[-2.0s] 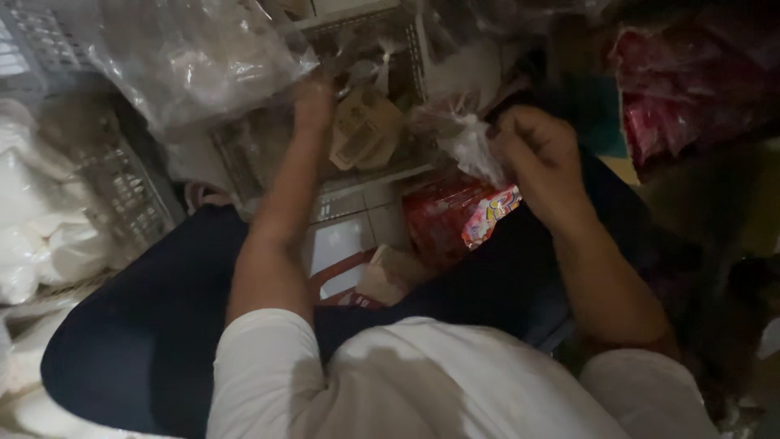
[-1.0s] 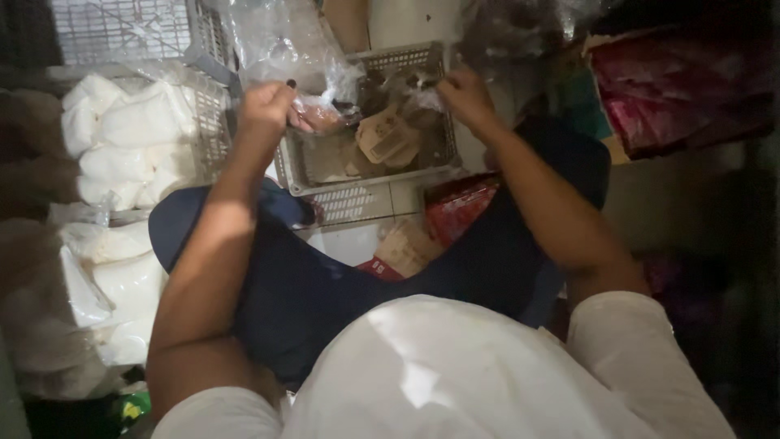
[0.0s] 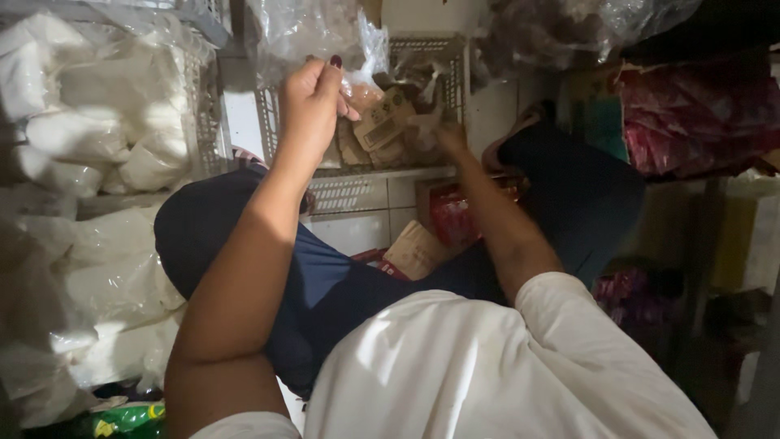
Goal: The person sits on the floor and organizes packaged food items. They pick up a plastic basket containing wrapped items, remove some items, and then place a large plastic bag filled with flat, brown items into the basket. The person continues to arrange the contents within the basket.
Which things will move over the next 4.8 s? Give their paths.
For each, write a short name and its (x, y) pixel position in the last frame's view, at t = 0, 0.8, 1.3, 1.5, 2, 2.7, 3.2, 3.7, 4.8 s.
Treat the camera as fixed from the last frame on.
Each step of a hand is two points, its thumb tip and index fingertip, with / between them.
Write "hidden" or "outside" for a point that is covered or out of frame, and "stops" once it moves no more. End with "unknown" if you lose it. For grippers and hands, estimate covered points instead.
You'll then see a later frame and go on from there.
small knotted clear bag of brown food: (423, 134) (429, 138) (428, 142) (436, 152) hidden hidden hidden hidden hidden
small knotted clear bag of brown food: (362, 87) (368, 97) (376, 99) (402, 105) (416, 136) (450, 121) (442, 129) (446, 128) hidden
left hand: (337, 62)/(345, 88) (340, 61)/(347, 83) (352, 66)/(359, 86) (374, 78)/(376, 97) (402, 107)/(400, 118) (374, 65)/(380, 76) (362, 62)/(367, 70) (272, 6)/outside (284, 50)/(231, 7)
right hand: (429, 123)/(433, 129) (445, 152)/(454, 149) (436, 155)/(448, 145) (429, 107)/(411, 100) (422, 111)/(397, 110) (455, 116)/(455, 95) (438, 137)/(438, 129) (448, 125)/(447, 105) (411, 152)/(419, 129)

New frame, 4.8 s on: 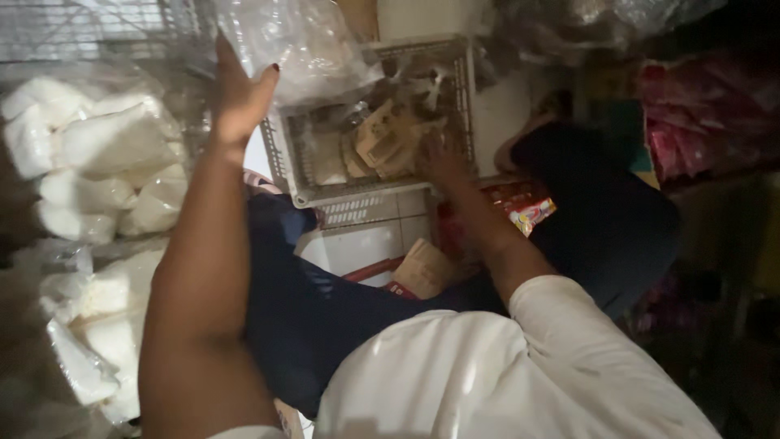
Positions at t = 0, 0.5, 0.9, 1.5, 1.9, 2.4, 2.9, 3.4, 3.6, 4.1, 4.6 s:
large clear plastic bag: (299, 51) (298, 46) (322, 39) (457, 114) (416, 124) (383, 119) (315, 159) (319, 175) (316, 185) (320, 172) (357, 151)
stack of flat brown cardboard pieces: hidden hidden hidden outside outside outside outside outside outside outside (457, 3)
left hand: (274, 69)/(216, 30) (314, 65)/(275, 40) (324, 52)/(311, 38) (335, 47)/(334, 47) (294, 30)/(335, 59) (271, 65)/(290, 49) (236, 167)/(237, 160) (240, 215)/(234, 203) (241, 237)/(225, 214) (255, 228)/(240, 213) (302, 180)/(289, 172)
right hand: (416, 158)/(423, 133) (331, 81)/(351, 34) (376, 53)/(373, 49) (512, 89)/(504, 85) (458, 168)/(445, 159) (450, 179)/(443, 170) (416, 188)/(394, 173) (377, 42)/(377, 34) outside outside outside

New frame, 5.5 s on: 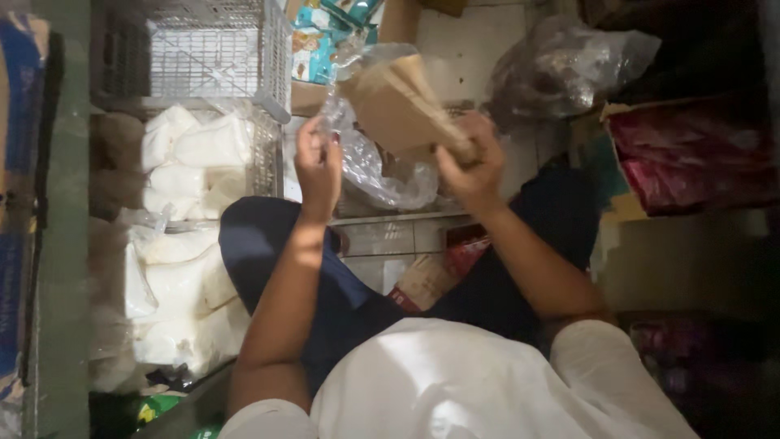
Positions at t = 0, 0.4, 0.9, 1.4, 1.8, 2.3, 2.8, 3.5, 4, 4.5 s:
large clear plastic bag: (372, 152) (346, 120) (367, 124) (375, 149) (380, 145) (392, 147) (353, 180) (403, 121) (388, 73) (377, 59)
stack of flat brown cardboard pieces: (400, 107) (387, 138) (379, 146) (378, 149) (384, 151) (396, 160) (379, 198) (388, 170) (393, 153) (390, 144)
left hand: (335, 141)/(321, 118) (305, 138)/(296, 120) (325, 140)/(318, 126) (373, 204)/(373, 196) (340, 369)/(352, 352) (292, 278)/(315, 241) (275, 62)/(288, 60) (365, 148)/(369, 133) (334, 100)/(340, 101) (331, 100)/(338, 98)
right hand: (444, 147)/(458, 129) (411, 173)/(426, 163) (382, 206)/(410, 114) (386, 194)/(402, 144) (401, 186)/(416, 141) (416, 173)/(431, 142) (420, 185)/(414, 174) (476, 100)/(467, 89) (468, 132)/(476, 112) (456, 140)/(471, 110)

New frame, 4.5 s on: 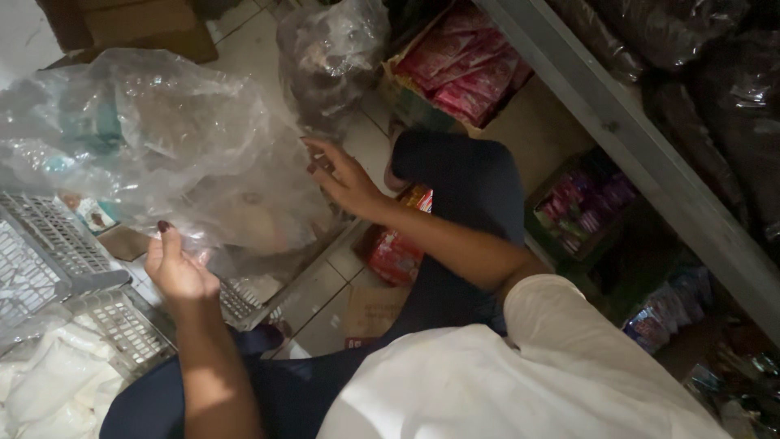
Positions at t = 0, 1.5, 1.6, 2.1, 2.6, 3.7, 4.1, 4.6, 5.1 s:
large clear plastic bag: (177, 159) (278, 204) (275, 205) (282, 214) (293, 217) (310, 187) (309, 208) (330, 256) (305, 259)
stack of flat brown cardboard pieces: (256, 219) (307, 267) (307, 267) (316, 273) (315, 262) (318, 220) (324, 242) (336, 304) (328, 305)
left hand: (165, 225)/(171, 216) (278, 215)/(282, 231) (278, 214)/(280, 231) (271, 212)/(270, 232) (249, 211)/(246, 212) (311, 253)/(258, 202) (327, 264)/(263, 199) (323, 266)/(303, 227) (311, 260)/(302, 231)
right hand: (311, 173)/(302, 140) (315, 251)/(298, 219) (316, 250)/(302, 228) (306, 246)/(317, 234) (325, 228)/(329, 226) (326, 157)/(326, 161) (311, 191)/(302, 199) (315, 219)/(316, 217) (335, 258)/(300, 198)

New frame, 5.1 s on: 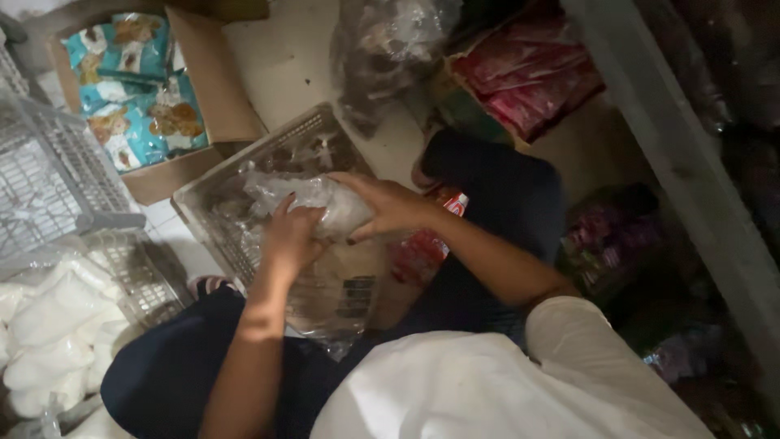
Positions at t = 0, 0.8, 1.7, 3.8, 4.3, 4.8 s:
left hand: (326, 241)/(323, 209) (324, 242)/(319, 213) (322, 237)/(319, 212) (245, 205)/(220, 200) (330, 246)/(290, 231) (321, 260)/(291, 252)
right hand: (355, 242)/(331, 176) (354, 236)/(345, 214) (352, 236)/(341, 210) (307, 94)/(300, 66) (340, 172)/(339, 161) (335, 150)/(322, 134)

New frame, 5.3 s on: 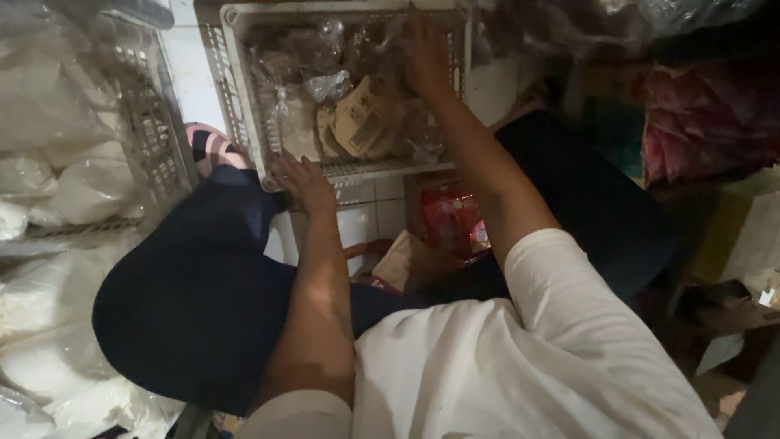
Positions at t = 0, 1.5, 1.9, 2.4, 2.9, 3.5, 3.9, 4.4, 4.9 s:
small knotted clear bag of brown food: (422, 132) (412, 116) (424, 114) (424, 114) (424, 114) (424, 114) (424, 114) hidden hidden
small clear bag of dark brown food: (329, 88) (329, 88) (329, 88) (326, 95) (387, 97) (440, 132) (488, 181) (489, 230) (428, 182)
left hand: (318, 172)/(303, 155) (266, 128)/(231, 82) (310, 115)/(281, 73) (290, 112)/(258, 68) (311, 397)/(332, 373) outside outside (450, 215)/(429, 143) (406, 162)/(404, 142)
right hand: (409, 46)/(407, 23) (411, 131)/(430, 120) (360, 107)/(347, 82) (337, 83)/(338, 76) (411, 58)/(412, 61) (462, 76)/(468, 77) (492, 106)/(491, 104) (486, 175)/(483, 165) (467, 110)/(467, 64)

